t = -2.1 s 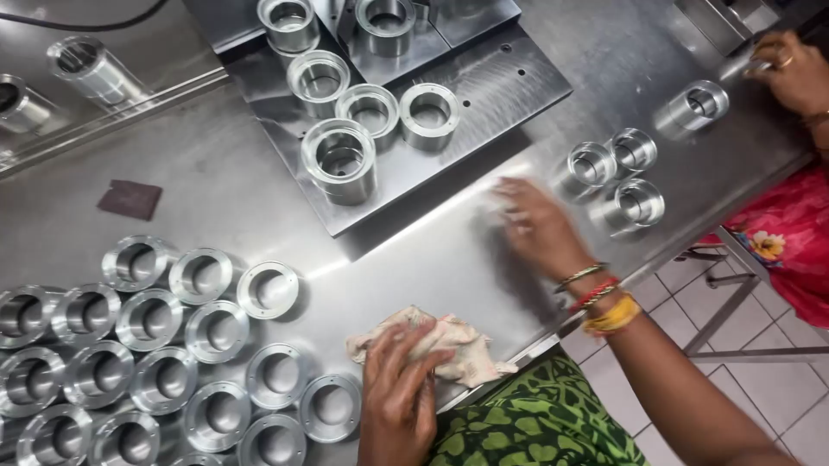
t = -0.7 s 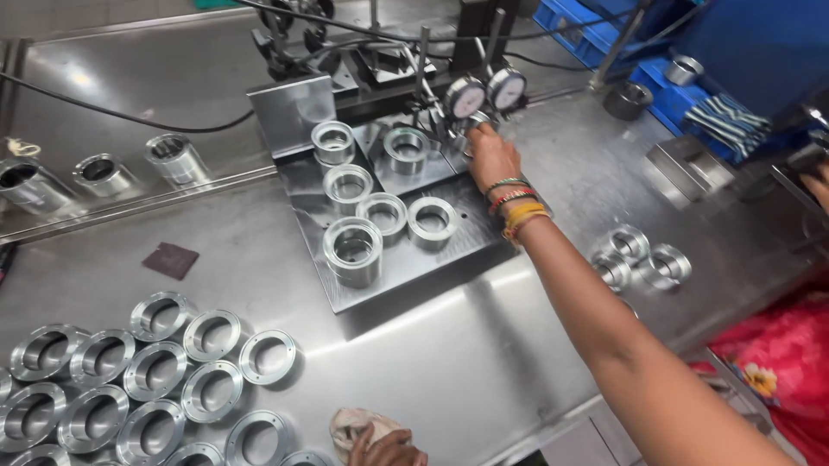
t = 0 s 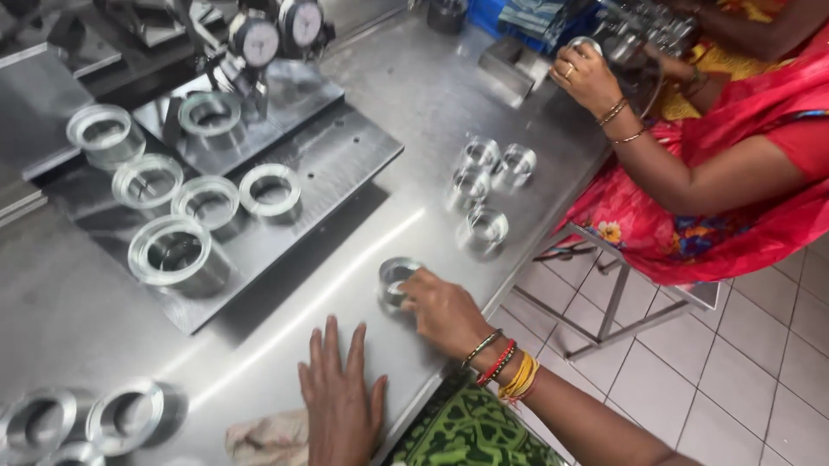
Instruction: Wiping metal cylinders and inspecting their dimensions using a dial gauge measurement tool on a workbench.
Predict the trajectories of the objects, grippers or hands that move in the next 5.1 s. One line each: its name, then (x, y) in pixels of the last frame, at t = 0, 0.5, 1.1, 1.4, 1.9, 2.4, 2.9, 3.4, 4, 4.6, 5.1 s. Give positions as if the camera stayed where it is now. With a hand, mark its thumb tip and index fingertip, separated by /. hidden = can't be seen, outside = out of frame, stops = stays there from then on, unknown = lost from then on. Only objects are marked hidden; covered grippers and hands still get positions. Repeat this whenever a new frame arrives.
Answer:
small steel cylinder: (402, 281) (366, 369) (375, 370) (380, 371) (369, 364) (380, 386) (380, 386) (380, 386) (380, 386) hidden hidden
small steel cylinder: (483, 230) (492, 226) (307, 98) (284, 70) (323, 115) (385, 297) (323, 354) stops
small steel cylinder: (468, 189) (468, 189) (468, 189) (468, 189) (468, 189) (468, 189) (470, 206) (297, 114) (281, 80) (420, 282) (386, 365)
left hand: (384, 375)/(362, 319) (394, 380)/(365, 385) (392, 386)/(362, 391) (399, 386)/(372, 390) (382, 379)/(343, 360) (356, 380)/(352, 350) (354, 385)/(342, 355) (348, 394)/(332, 366) (345, 391)/(330, 368) (375, 387)/(375, 354) (401, 382)/(388, 385)
right hand: (414, 303)/(402, 289) (483, 250)/(488, 235) (332, 118)/(319, 106) (298, 95)/(280, 82) (335, 129)/(336, 121) (400, 327)/(384, 315) (468, 219)/(475, 207) (328, 123)/(323, 115) (295, 99)/(284, 84) (435, 303)/(426, 288) (497, 210)/(505, 191)

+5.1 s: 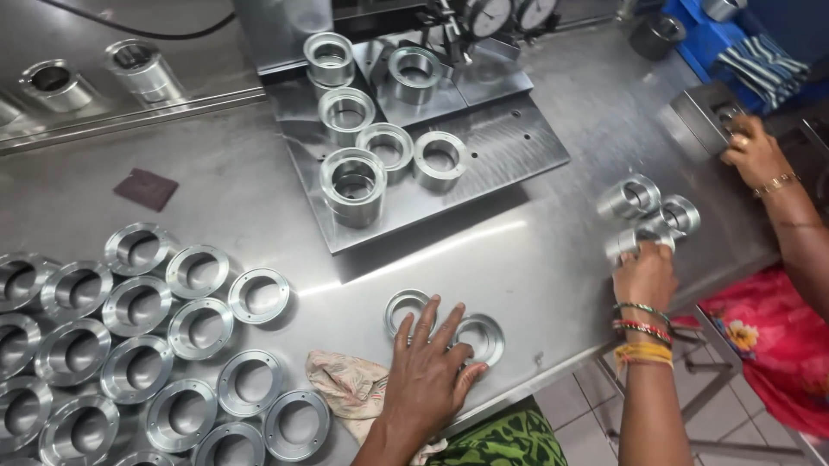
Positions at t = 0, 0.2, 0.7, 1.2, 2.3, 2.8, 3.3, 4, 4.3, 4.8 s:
small steel cylinder: (633, 197) (633, 197) (633, 197) (633, 197) (633, 197) (633, 197) (633, 197) (633, 197) (633, 197) (611, 199)
small steel cylinder: (677, 215) (677, 215) (677, 215) (677, 215) (609, 236) (555, 126) (479, 57) (509, 222) (468, 240) (419, 269)
small steel cylinder: (641, 241) (610, 239) (479, 91) (474, 60) (443, 321) stops
left hand: (483, 368)/(464, 365) (477, 370)/(459, 365) (470, 369)/(457, 360) (467, 370)/(455, 325) (462, 345)/(443, 311) (467, 344)/(448, 315) (458, 340)/(446, 320) (459, 341)/(451, 320) (460, 350)/(455, 330) (468, 353)/(451, 329)
right hand: (620, 255)/(636, 241) (608, 250)/(617, 242) (492, 116)/(485, 102) (473, 82)/(470, 73) (588, 258)/(603, 239) (557, 150)/(558, 144) (475, 80)/(476, 68) (532, 234)/(526, 231) (492, 256)/(485, 243) (593, 218)/(605, 194)

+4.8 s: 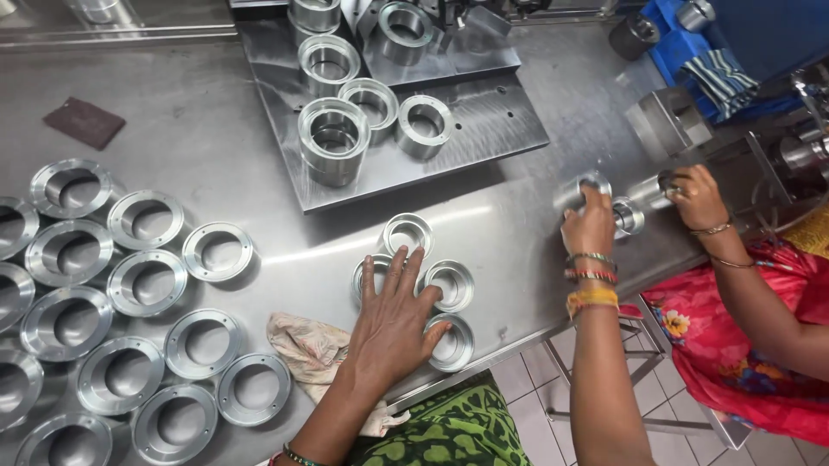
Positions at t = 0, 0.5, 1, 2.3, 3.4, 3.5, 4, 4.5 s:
small steel cylinder: (588, 192) (577, 129) (481, 37) (450, 236) stops
small steel cylinder: (624, 216) (624, 216) (624, 216) (624, 216) (502, 77) (487, 67) (473, 29) (535, 208)
right hand: (569, 209)/(582, 186) (570, 152)/(575, 138) (480, 64)/(478, 51) (487, 229)/(479, 224) (508, 95)/(513, 86) (490, 91)/(491, 79) (465, 56)/(467, 39) (541, 226)/(542, 228)

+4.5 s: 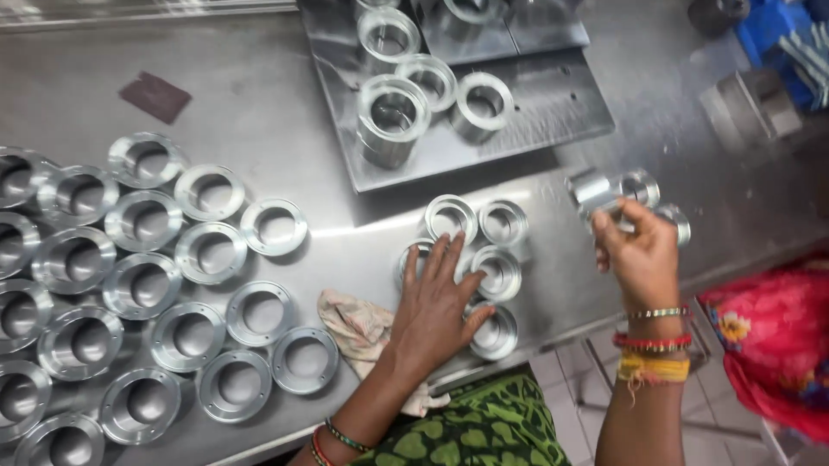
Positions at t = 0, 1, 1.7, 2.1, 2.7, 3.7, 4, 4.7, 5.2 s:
small steel cylinder: (591, 192) (536, 280) stops
small steel cylinder: (635, 189) (635, 189) (635, 189) (635, 189) (635, 189) (645, 103) (545, 33) (528, 31) (592, 193)
small steel cylinder: (672, 227) (620, 236) (539, 17) (538, 4) (559, 216) (522, 226) stops
left hand: (492, 312)/(480, 276) (491, 291)/(464, 281) (492, 293)/(461, 278) (491, 290)/(462, 285) (492, 290)/(463, 279) (491, 290)/(465, 277) (493, 289)/(465, 277) (493, 280)/(468, 270) (489, 273)/(463, 263)
right hand: (593, 212)/(593, 214) (603, 251)/(616, 242) (537, 50)/(536, 38) (526, 29)/(530, 18) (568, 226)/(574, 217) (641, 123)/(643, 116) (548, 58)/(547, 44) (530, 39)/(534, 36) (597, 206)/(608, 196)

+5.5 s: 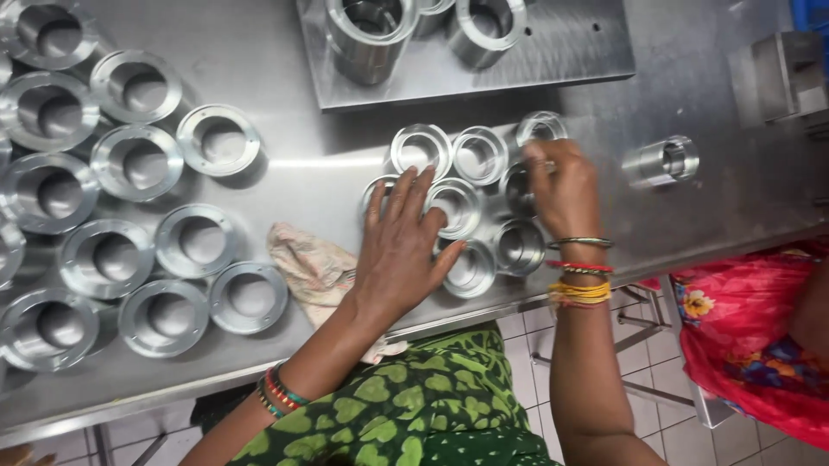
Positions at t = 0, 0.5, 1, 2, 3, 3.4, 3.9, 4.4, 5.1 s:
patterned cream cloth: (315, 274) (315, 274) (315, 274) (315, 274) (315, 274) (315, 274) (315, 274) (370, 299) (378, 301)
small steel cylinder: (541, 133) (544, 153) stops
small steel cylinder: (666, 160) (664, 151) (714, 49) outside (553, 193) (548, 203) (574, 209) stops
flanged steel cylinder: (196, 242) (196, 242) (196, 242) (196, 242) (196, 242) (196, 242) (196, 242) (196, 242) (218, 230)
left hand: (462, 246)/(437, 229) (462, 244)/(435, 226) (468, 248)/(439, 229) (466, 247)/(441, 228) (460, 250)/(428, 237) (453, 247)/(422, 226) (312, 258)/(312, 236) (303, 268)/(294, 239) (214, 292)/(209, 239)
right hand: (532, 147)/(534, 145) (636, 172)/(668, 145) (704, 73)/(706, 66) outside (506, 189)/(529, 161) (492, 195)/(512, 177) (405, 285)/(409, 249) (366, 285)/(376, 238) (377, 269)/(387, 245)

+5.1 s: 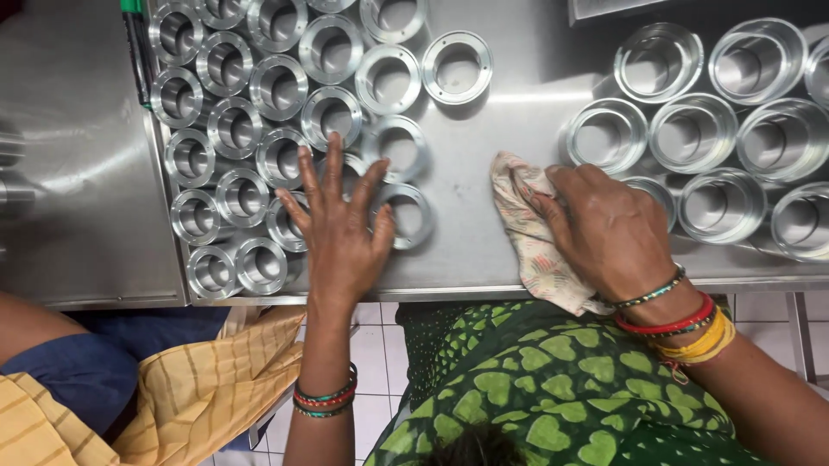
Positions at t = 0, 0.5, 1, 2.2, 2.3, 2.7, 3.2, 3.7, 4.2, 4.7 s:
patterned cream cloth: (534, 236) (549, 241) (623, 178) (631, 263) (627, 264) (623, 278) (699, 178) (657, 248) (718, 285) (593, 206)
small steel cylinder: (645, 207) (645, 207) (645, 207) (645, 207) (645, 207) (645, 207) (623, 204) (605, 202) (591, 201) (585, 246)
left hand: (388, 210)/(388, 163) (517, 198)/(510, 148) (451, 191)/(477, 128) (550, 241)/(558, 203) (549, 198)/(539, 156) (577, 276)/(568, 255) (657, 178)/(634, 139) (679, 182)/(659, 169) (559, 250)/(582, 221) (591, 288)/(587, 258)
right hand: (536, 200)/(551, 177) (537, 182)/(540, 175) (744, 72)/(728, 88) (751, 280)/(725, 238) (744, 234)/(723, 198) (706, 288)/(697, 252) (624, 214)/(692, 96) (679, 334)/(651, 297) (724, 257)/(723, 227) (571, 249)/(585, 199)

